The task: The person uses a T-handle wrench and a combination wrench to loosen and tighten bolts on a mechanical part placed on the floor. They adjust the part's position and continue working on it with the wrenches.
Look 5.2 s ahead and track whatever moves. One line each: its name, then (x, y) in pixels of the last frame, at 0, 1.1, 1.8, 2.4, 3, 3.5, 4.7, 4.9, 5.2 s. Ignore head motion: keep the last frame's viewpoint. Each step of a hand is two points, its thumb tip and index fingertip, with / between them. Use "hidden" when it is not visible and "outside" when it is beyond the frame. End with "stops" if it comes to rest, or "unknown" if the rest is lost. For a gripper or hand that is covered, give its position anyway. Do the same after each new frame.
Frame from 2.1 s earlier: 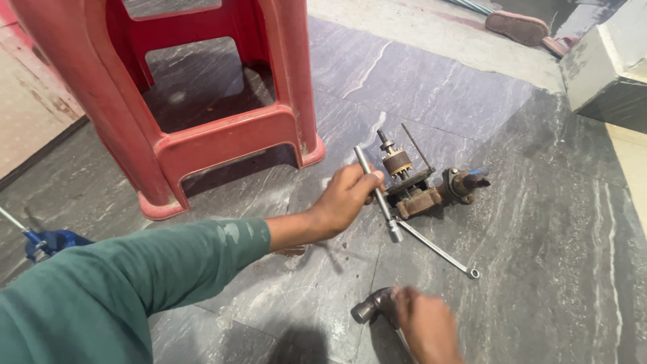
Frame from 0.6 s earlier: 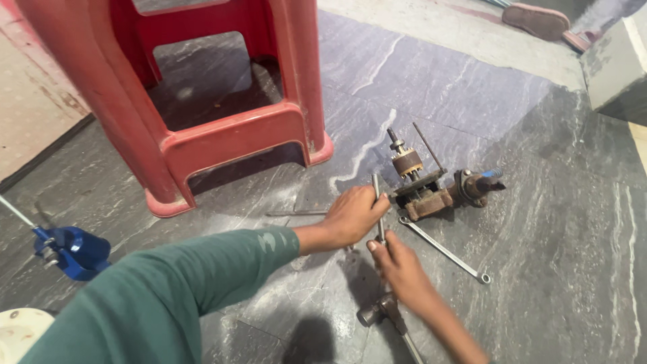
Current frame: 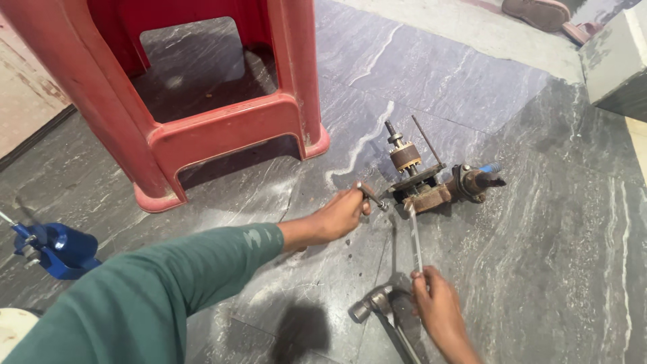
T-handle wrench: (360, 200) (330, 306) (331, 319) (325, 246) (320, 246) (335, 244) (331, 240) (338, 230) (348, 203)
silver combination wrench: (418, 248) (336, 252) (337, 249) (350, 244) (332, 241) (325, 221) (355, 208) (370, 173) (374, 178)
small chrome socket: (383, 206) (350, 246) (358, 265) (325, 194) (328, 185) (361, 193) (365, 179) (366, 176) (397, 146)
left hand: (359, 203)/(364, 207) (319, 245)/(329, 254) outside (329, 271)/(343, 262) (324, 238)/(331, 242) (336, 246)/(343, 251) (336, 251)/(335, 251) (340, 244)/(339, 245) (349, 214)/(350, 220)
right hand: (419, 277)/(416, 277) (350, 300)/(352, 273) (350, 290)/(355, 263) (354, 267)/(359, 279) (336, 261)/(332, 275) (350, 258)/(349, 234) (365, 234)/(368, 235) (366, 219)/(371, 222) (374, 204)/(378, 214)

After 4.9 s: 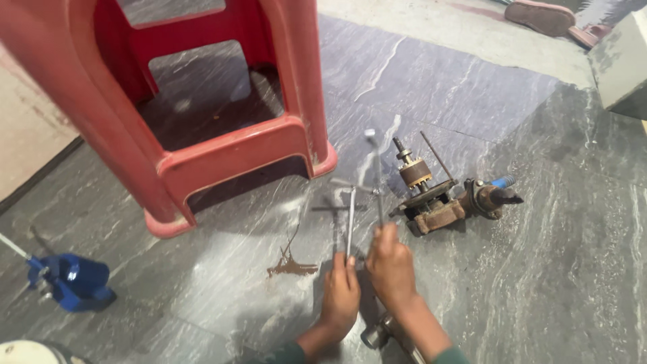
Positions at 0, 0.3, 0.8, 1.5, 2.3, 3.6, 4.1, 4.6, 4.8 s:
T-handle wrench: (349, 248) (358, 220) (392, 202) (356, 203) (363, 210) (389, 205) (375, 216) (394, 141) (392, 127)
silver combination wrench: (380, 192) (384, 197) (396, 206) (481, 145) (384, 149) (404, 213) (388, 171) (406, 177) (446, 128)
small chrome socket: (375, 191) (406, 161) (397, 129) (361, 136) (388, 138) (423, 123) (380, 121) (341, 118) (341, 118)
left hand: (352, 262)/(350, 263) (360, 232)/(361, 238) (396, 220)/(396, 222) (357, 212)/(361, 228) (359, 219)/(365, 249) (379, 232)/(394, 267) (366, 233)/(378, 265) (383, 174)/(398, 211) (383, 142)/(394, 176)
right hand: (377, 236)/(382, 239) (385, 221)/(389, 231) (403, 239)/(406, 243) (453, 203)/(443, 213) (385, 189)/(394, 202) (401, 238)/(400, 249) (390, 212)/(399, 225) (404, 203)/(405, 214) (436, 161)/(434, 182)

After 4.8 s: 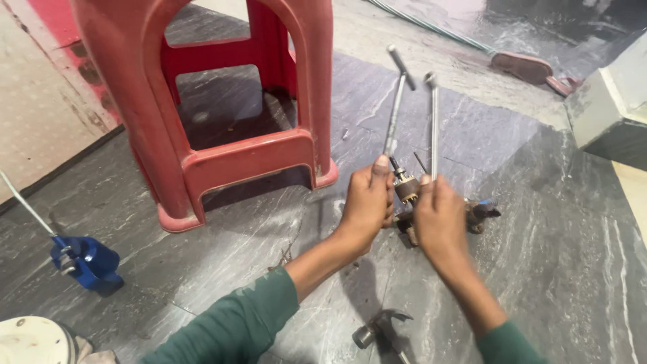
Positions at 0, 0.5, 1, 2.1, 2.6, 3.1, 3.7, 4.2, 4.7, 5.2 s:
T-handle wrench: (389, 147) (379, 198) (363, 233) (373, 229) (379, 239) (389, 228) (384, 278) (370, 285) (366, 286) (379, 229)
silver combination wrench: (435, 147) (405, 214) (381, 281) stops
small chrome socket: (345, 133) (345, 133) (345, 133) hidden (366, 190) hidden hidden hidden (426, 295) (437, 237)
left hand: (381, 157)/(389, 187) (375, 205)/(378, 231) (360, 240)/(355, 243) (381, 251)/(383, 226) (378, 245)/(373, 220) (366, 233)/(371, 209) (335, 253)/(338, 238) (365, 281)/(379, 260) (359, 288)/(375, 278) (375, 228)/(391, 218)
right hand: (426, 178)/(424, 197) (406, 237)/(408, 250) (401, 241)/(401, 241) (359, 178)/(359, 180) (371, 209)/(370, 205) (384, 245)/(384, 220) (375, 260)/(373, 256) (387, 291)/(388, 279) (423, 309)/(423, 303) (436, 237)/(431, 231)

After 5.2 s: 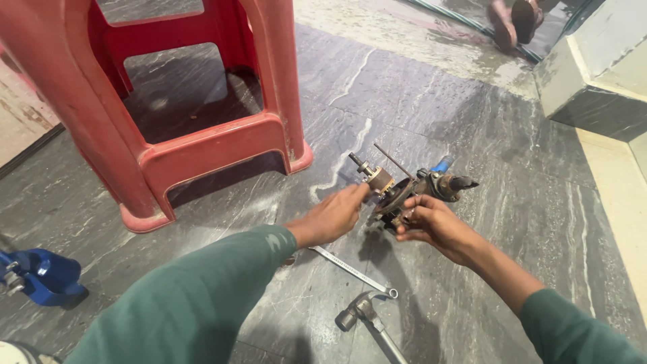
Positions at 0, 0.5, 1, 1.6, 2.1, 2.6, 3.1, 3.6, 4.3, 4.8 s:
T-handle wrench: (356, 207) (363, 199) (366, 198) (365, 201) (367, 203) (362, 218) (363, 224) (368, 222) (366, 213) (365, 219)
small chrome socket: (407, 215) (388, 194) (375, 191) hidden hidden hidden hidden hidden (376, 175) (353, 159)
left hand: (352, 208)/(367, 196) (372, 189)/(366, 189) (369, 191)/(367, 183) (371, 192)/(368, 184) (371, 193)/(372, 187) (369, 194)/(371, 184) (384, 213)/(385, 209) (380, 216)/(384, 212) (376, 190)/(378, 188) (358, 170)/(366, 174)
right hand: (411, 212)/(406, 206) (385, 199)/(389, 195) (376, 197)/(379, 186) (377, 195)/(368, 182) (376, 193)/(375, 179) (373, 189)/(381, 186) (343, 152)/(340, 135) (345, 153)/(345, 135) (381, 227)/(385, 200) (349, 278)/(372, 229)

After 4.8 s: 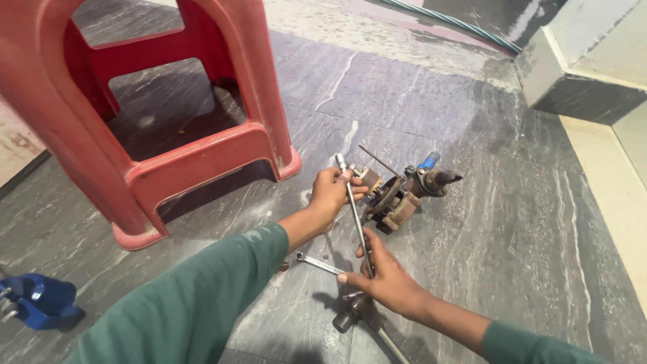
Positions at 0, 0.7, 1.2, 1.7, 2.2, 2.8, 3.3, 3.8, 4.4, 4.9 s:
T-handle wrench: (357, 220) (409, 224) (431, 208) (411, 209) (364, 198) (351, 180) (346, 178) (344, 166) (347, 170) (342, 174)
rusty pump and rotor assembly: (394, 194) (391, 196) (395, 197) (362, 210) (299, 229) (299, 219) stops
small chrome socket: (341, 162) (389, 168) (398, 171) (365, 194) (319, 217) (319, 194) (319, 191) (316, 190) (317, 188) (319, 195)
left hand: (347, 172)/(355, 175) (343, 196)/(358, 175) (365, 207)/(383, 189) (336, 209)/(339, 205) (279, 227)/(278, 220) (316, 200)/(329, 188) (321, 197)/(326, 188) (314, 195)/(318, 190) (317, 217)/(319, 199) (313, 213)/(329, 188)
right hand: (344, 280)/(364, 230) (424, 237)/(408, 224) (446, 235)/(445, 217) (440, 218)/(439, 209) (392, 183)/(393, 179) (376, 164)/(373, 154) (368, 164)/(373, 159) (341, 148)/(355, 120) (350, 169)/(380, 181) (345, 167)/(350, 94)

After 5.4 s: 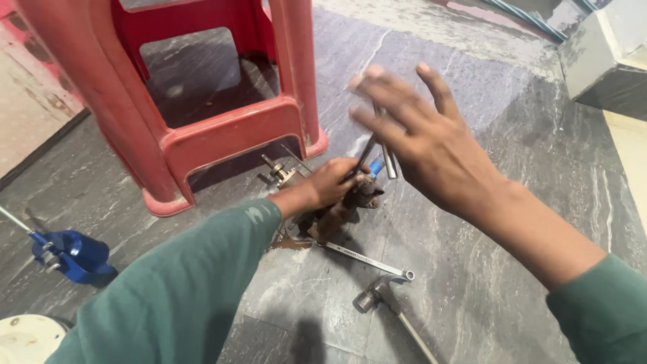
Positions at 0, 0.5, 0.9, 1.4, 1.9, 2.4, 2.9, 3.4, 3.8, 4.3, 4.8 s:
T-handle wrench: (367, 150) (374, 147) (386, 144) (380, 131) (382, 134) (388, 132) (387, 129) (378, 130) (380, 142) stops
left hand: (369, 175)/(372, 167) (384, 148)/(387, 151) (388, 157)/(390, 157) (402, 144)/(376, 144) (367, 144)/(377, 136) (391, 143)/(375, 134) (374, 147)/(384, 141) (385, 149)/(368, 137) (379, 164)/(384, 150) (404, 159)/(386, 137) (366, 155)/(371, 145)
right hand: (382, 135)/(358, 112) (374, 140)/(371, 114) (401, 115)/(398, 68) (411, 127)/(387, 116) (416, 98)/(391, 80) (383, 108)/(399, 112) (407, 128)/(387, 98) (387, 130)/(388, 87) (399, 93)/(396, 75) (406, 119)/(387, 116) (421, 102)/(388, 76)

